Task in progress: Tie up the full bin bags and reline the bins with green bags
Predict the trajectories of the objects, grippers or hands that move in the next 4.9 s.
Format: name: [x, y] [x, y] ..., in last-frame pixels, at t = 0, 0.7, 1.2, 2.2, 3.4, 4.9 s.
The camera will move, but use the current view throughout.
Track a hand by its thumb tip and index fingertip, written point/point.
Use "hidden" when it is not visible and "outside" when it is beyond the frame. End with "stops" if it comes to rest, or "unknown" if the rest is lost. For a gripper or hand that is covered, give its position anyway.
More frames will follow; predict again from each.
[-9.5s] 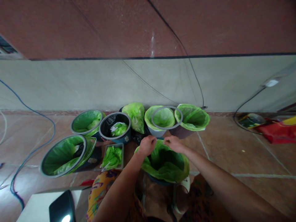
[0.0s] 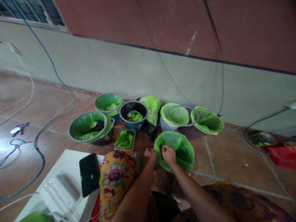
green bin bag: [174, 151] [176, 151] [175, 153] [176, 152] [169, 149] [169, 149]
left hand: [150, 149]/[151, 148] [157, 146]/[156, 143] [158, 140]/[154, 136] [165, 135]/[162, 130] unknown
right hand: [163, 149]/[161, 149] [160, 149]/[158, 152] [173, 135]/[173, 131] [183, 130]/[180, 130] [187, 135]/[185, 136] unknown

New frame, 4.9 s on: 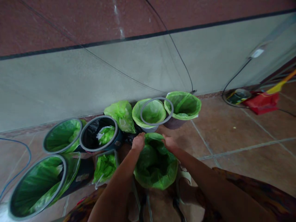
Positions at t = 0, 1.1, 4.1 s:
green bin bag: [155, 161] [155, 156] [146, 162]
left hand: [144, 139]/[145, 137] [137, 137]/[137, 135] unknown

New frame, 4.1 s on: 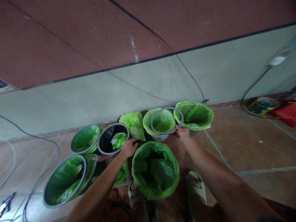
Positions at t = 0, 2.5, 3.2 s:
grey bin rim ring: [167, 121] [154, 168] [154, 169]
right hand: [176, 124]/[176, 126] [169, 158]/[168, 147] [170, 162]/[167, 149]

